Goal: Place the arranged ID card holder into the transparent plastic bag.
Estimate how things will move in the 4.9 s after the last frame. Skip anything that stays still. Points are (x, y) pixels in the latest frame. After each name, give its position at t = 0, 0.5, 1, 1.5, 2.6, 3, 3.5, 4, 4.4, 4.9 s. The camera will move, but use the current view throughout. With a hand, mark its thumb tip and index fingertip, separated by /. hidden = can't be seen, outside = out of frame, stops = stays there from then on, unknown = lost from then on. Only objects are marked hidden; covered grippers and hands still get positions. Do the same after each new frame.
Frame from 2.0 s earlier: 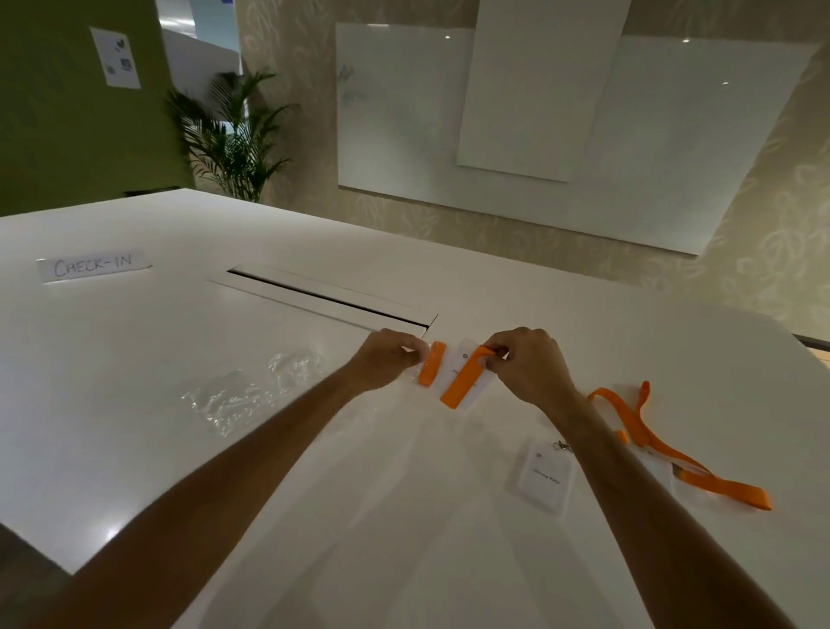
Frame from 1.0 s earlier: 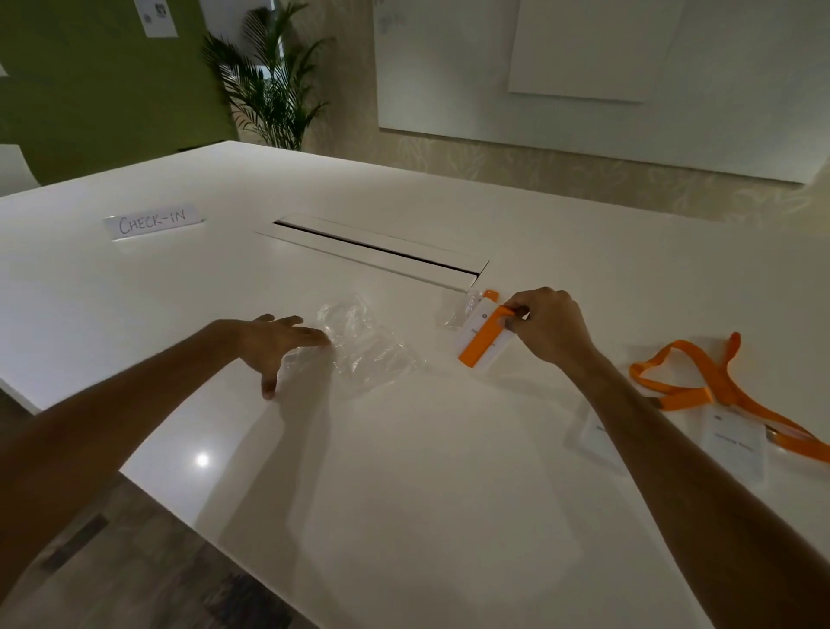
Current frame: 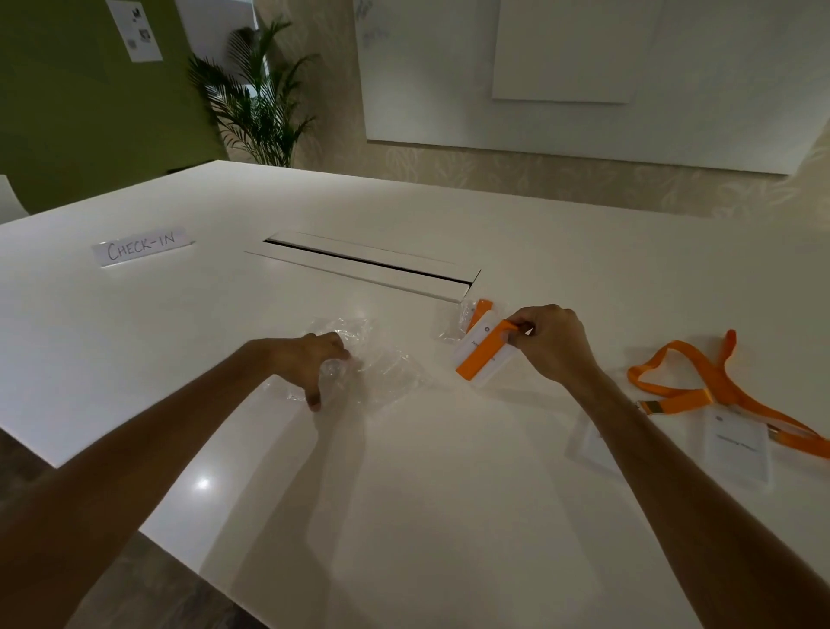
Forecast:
ID card holder with orange lanyard: (485, 350) (503, 346) (501, 328) (523, 326) (550, 333) (548, 336) (541, 341) (543, 353) (549, 355) (564, 354)
transparent plastic bag: (324, 376) (355, 358) (400, 344) (461, 371) (484, 360) (485, 357) (486, 361) (483, 376) (481, 385) (483, 391)
left hand: (318, 410)/(351, 357) (357, 393)/(371, 352) (397, 358)/(397, 304) (452, 409)/(454, 340) (493, 395)/(488, 327) (495, 393)/(488, 322) (492, 396)/(490, 326) (492, 397)/(492, 342) (506, 377)/(480, 357) (499, 369)/(484, 360)
right hand: (506, 331)/(509, 323) (529, 326)/(531, 319) (534, 313)/(533, 312) (559, 315)/(559, 315) (584, 325)/(582, 330) (588, 324)/(584, 333) (580, 329)/(578, 337) (578, 340)/(578, 350) (585, 342)/(584, 353) (600, 341)/(598, 351)

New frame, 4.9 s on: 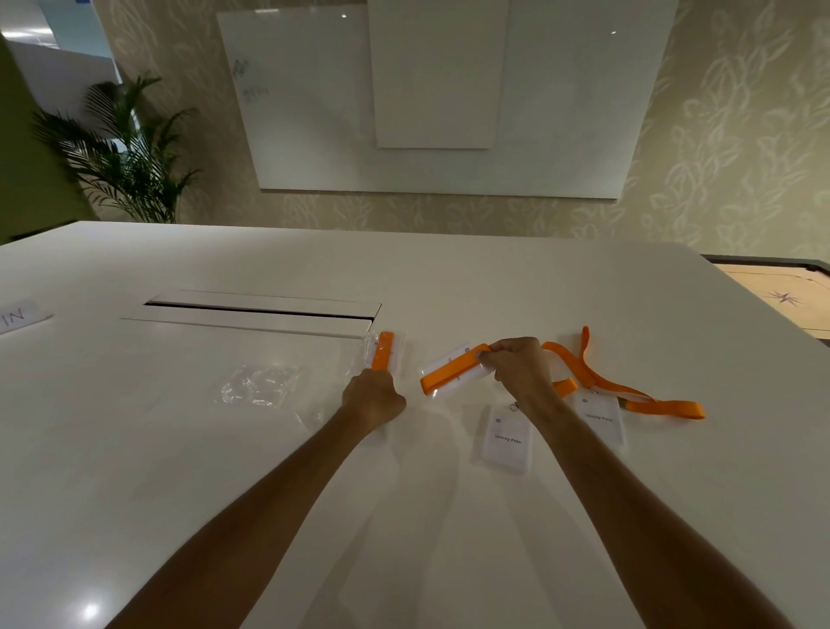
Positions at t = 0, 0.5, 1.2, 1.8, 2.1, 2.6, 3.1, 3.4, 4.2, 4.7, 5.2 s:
ID card holder with orange lanyard: (454, 370) (445, 374) (448, 378) (441, 381) (438, 372) (439, 374) (439, 381) (438, 383) (444, 374) (440, 377) (428, 406)
transparent plastic bag: (386, 418) (389, 420) (387, 422) (387, 424) (393, 408) (400, 411) (404, 411) (409, 405) (437, 381) (437, 378) (427, 406)
left hand: (403, 394)/(389, 389) (394, 423)/(385, 413) (405, 422)/(391, 407) (412, 413)/(389, 393) (413, 396)/(397, 381) (423, 434)/(388, 372) (426, 428)/(395, 371) (430, 421)/(401, 356) (466, 395)/(440, 326) (471, 386)/(447, 324) (426, 359)/(438, 358)
right hand: (480, 353)/(481, 362) (469, 356)/(472, 366) (472, 362)/(476, 373) (465, 363)/(471, 376) (463, 356)/(464, 369) (465, 360)/(466, 373) (464, 367)/(465, 378) (464, 368)/(463, 377) (451, 367)/(444, 363) (449, 371)/(439, 366) (445, 380)/(440, 380)

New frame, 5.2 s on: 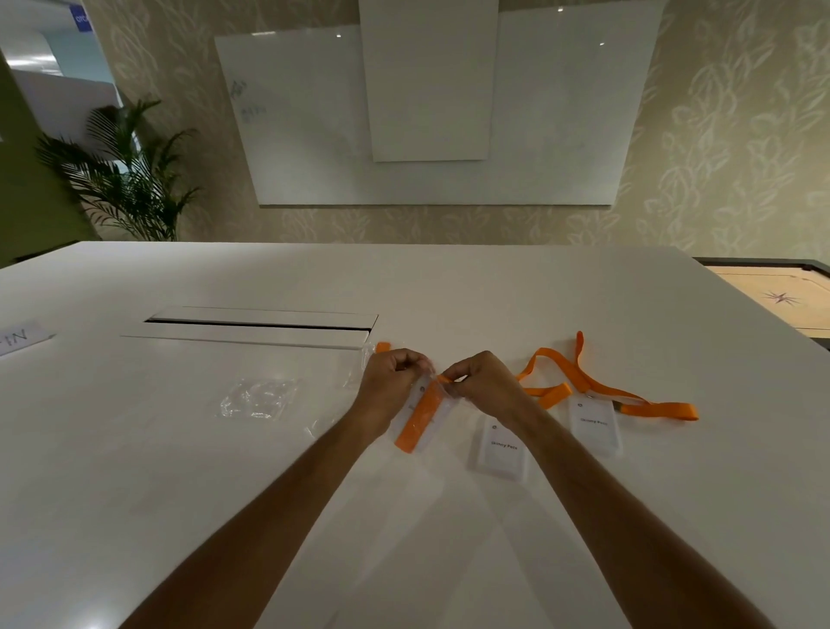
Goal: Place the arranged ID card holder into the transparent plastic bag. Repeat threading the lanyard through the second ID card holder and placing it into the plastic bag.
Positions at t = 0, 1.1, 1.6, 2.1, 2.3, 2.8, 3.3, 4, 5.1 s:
ID card holder with orange lanyard: (421, 414) (410, 394) (393, 379) (404, 350) (407, 350) (426, 362) stops
ID card holder with orange lanyard: (502, 447) (502, 447) (502, 447) (502, 447) (502, 447) (502, 447) (503, 443) (496, 423) (446, 282)
transparent plastic bag: (420, 414) (409, 394) (394, 380) (403, 350) (406, 350) (422, 359) stops
left hand: (419, 368)/(431, 366) (386, 365)/(395, 363) (355, 369)/(360, 361) (355, 367)/(355, 360) (360, 366)/(360, 361) (404, 374)/(409, 371) (489, 451)/(477, 410) (489, 441)/(483, 397) (437, 303)/(426, 288)
right hand: (439, 388)/(434, 388) (434, 426)/(430, 425) (439, 406)/(429, 405) (447, 375)/(443, 378) (445, 375)/(447, 379) (474, 371)/(477, 378) (510, 402)/(502, 400) (509, 380)/(480, 367) (459, 344)/(453, 368)

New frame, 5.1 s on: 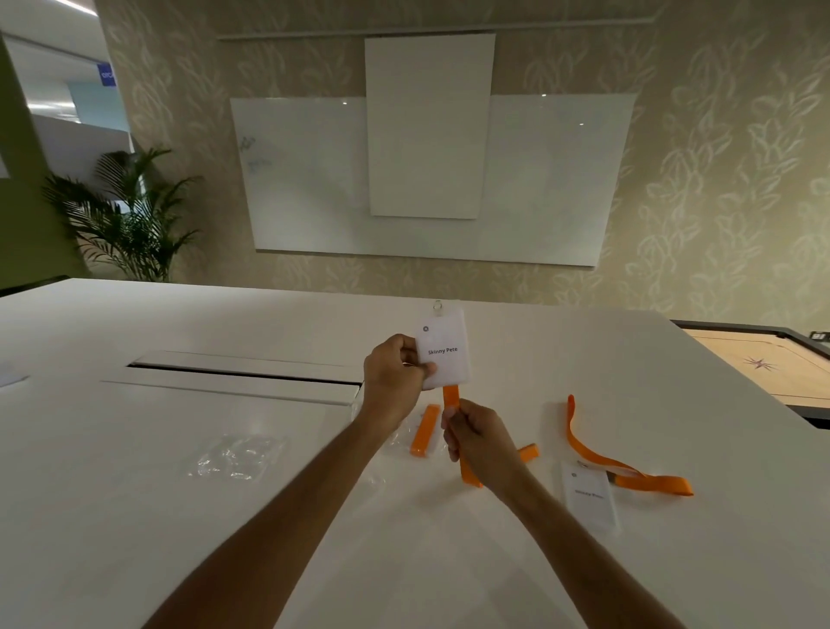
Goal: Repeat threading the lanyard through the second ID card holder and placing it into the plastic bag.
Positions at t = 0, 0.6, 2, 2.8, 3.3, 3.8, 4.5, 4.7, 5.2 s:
ID card holder with orange lanyard: (444, 349) (438, 369) (487, 450) (464, 397) (449, 379) (441, 388) (463, 420) (463, 425) (454, 441)
left hand: (432, 367)/(422, 351) (428, 378)/(413, 372) (468, 459)/(464, 436) (454, 424)/(451, 405) (438, 393)/(432, 380) (432, 395)/(422, 393) (445, 435)/(441, 427) (447, 439)/(442, 429) (440, 452)/(431, 445)
right hand: (453, 410)/(447, 435) (465, 398)/(447, 421) (525, 292)/(505, 299) (494, 394)/(483, 429) (497, 413)/(459, 438) (453, 458)/(443, 468) (480, 384)/(469, 395) (478, 390)/(467, 396) (472, 410)/(465, 395)

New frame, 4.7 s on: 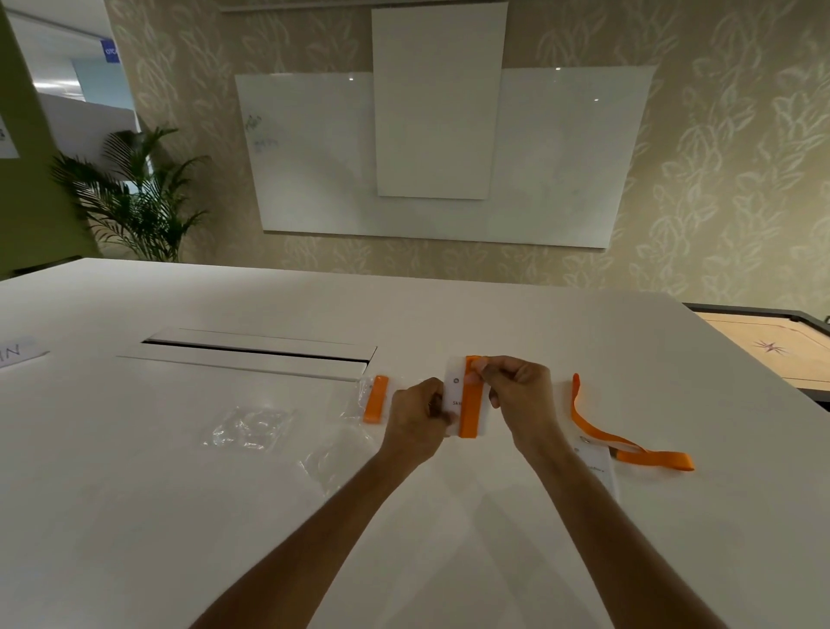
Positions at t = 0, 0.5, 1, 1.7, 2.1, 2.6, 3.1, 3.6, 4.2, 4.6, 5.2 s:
ID card holder with orange lanyard: (467, 397) (459, 413) (453, 422) (461, 424) (463, 423) (473, 383) (457, 388) (445, 401) (441, 408) (440, 421) (435, 442)
transparent plastic bag: (335, 460) (335, 460) (335, 460) (333, 461) (343, 454) (406, 409) (420, 404) (431, 404) (439, 401) (440, 414) (435, 439)
left hand: (451, 412)/(448, 403) (445, 425)/(437, 417) (437, 432)/(431, 421) (395, 463)/(352, 428) (399, 456)/(367, 422) (426, 438)/(395, 379) (443, 429)/(401, 363) (460, 428)/(419, 357) (470, 409)/(429, 352) (444, 375)/(435, 353) (425, 392)/(435, 389)
right hand: (483, 365)/(472, 370) (477, 385)/(470, 370) (472, 396)/(470, 391) (481, 400)/(478, 401) (484, 400)/(482, 402) (507, 368)/(504, 376) (488, 370)/(485, 376) (470, 384)/(462, 388) (445, 393)/(441, 388) (454, 394)/(449, 390) (457, 405)/(446, 407)

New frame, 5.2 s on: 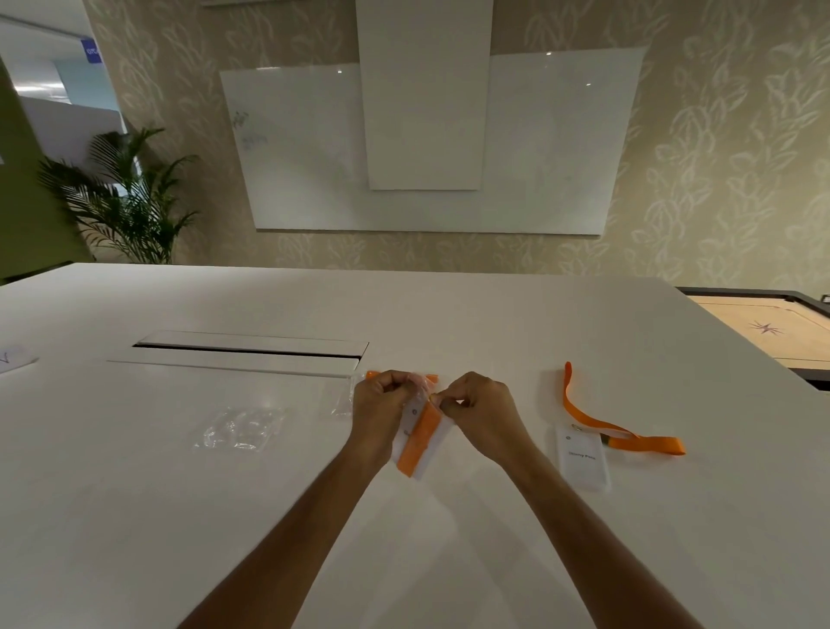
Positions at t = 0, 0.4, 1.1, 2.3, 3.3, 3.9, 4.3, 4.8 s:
ID card holder with orange lanyard: (420, 436) (391, 448) (342, 463) (337, 462) (337, 462) (337, 462) hidden hidden
ID card holder with orange lanyard: (582, 457) (582, 457) (582, 457) (565, 453) (504, 441) (481, 409) (478, 381) (469, 366)
transparent plastic bag: (419, 433) (390, 446) (338, 462) (317, 453) stops
left hand: (412, 386)/(422, 382) (377, 398)/(382, 398) (330, 418)/(329, 432) (453, 431)/(447, 416) (477, 448)/(478, 442) (464, 395)/(467, 401) (459, 365)/(464, 372) (450, 345)/(457, 350)
right hand: (444, 398)/(434, 400) (450, 403)/(447, 391) (510, 417)/(510, 408) (547, 445)/(564, 422) (519, 423)/(509, 399) (509, 374)/(499, 359) (486, 378)/(465, 368) (478, 392)/(461, 375)

